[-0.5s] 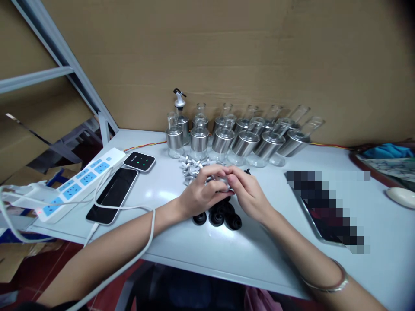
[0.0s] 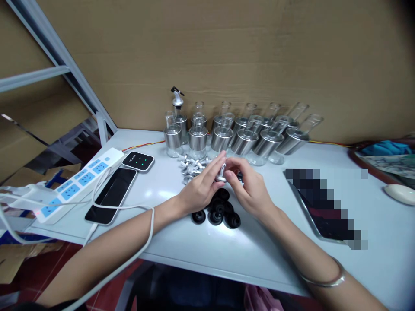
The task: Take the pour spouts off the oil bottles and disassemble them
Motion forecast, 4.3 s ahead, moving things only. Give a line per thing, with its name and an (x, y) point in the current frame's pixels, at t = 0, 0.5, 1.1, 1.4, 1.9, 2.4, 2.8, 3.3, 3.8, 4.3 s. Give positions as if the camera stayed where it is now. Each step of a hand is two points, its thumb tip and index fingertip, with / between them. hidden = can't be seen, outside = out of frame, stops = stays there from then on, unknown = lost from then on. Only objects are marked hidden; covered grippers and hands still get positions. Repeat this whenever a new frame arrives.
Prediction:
silver pour spout with black stopper: (221, 175) (228, 180) (226, 181) (226, 180) (226, 182) (226, 181) (224, 181) (222, 180) (226, 187) (224, 190)
left hand: (224, 185)/(229, 159) (223, 192)/(235, 167) (233, 196)/(234, 160) (229, 189)/(229, 172) (214, 178)/(226, 177) (215, 180)/(227, 177) (216, 180)/(227, 177) (224, 182)/(224, 177) (230, 192)/(232, 176) (237, 197)/(231, 178)
right hand: (226, 172)/(222, 166) (235, 168)/(233, 164) (233, 171)/(225, 169) (234, 168)/(231, 173) (236, 185)/(246, 194) (252, 183)/(247, 184) (246, 183)/(248, 190) (236, 174)/(240, 185) (224, 175)/(227, 184) (224, 172)/(238, 189)

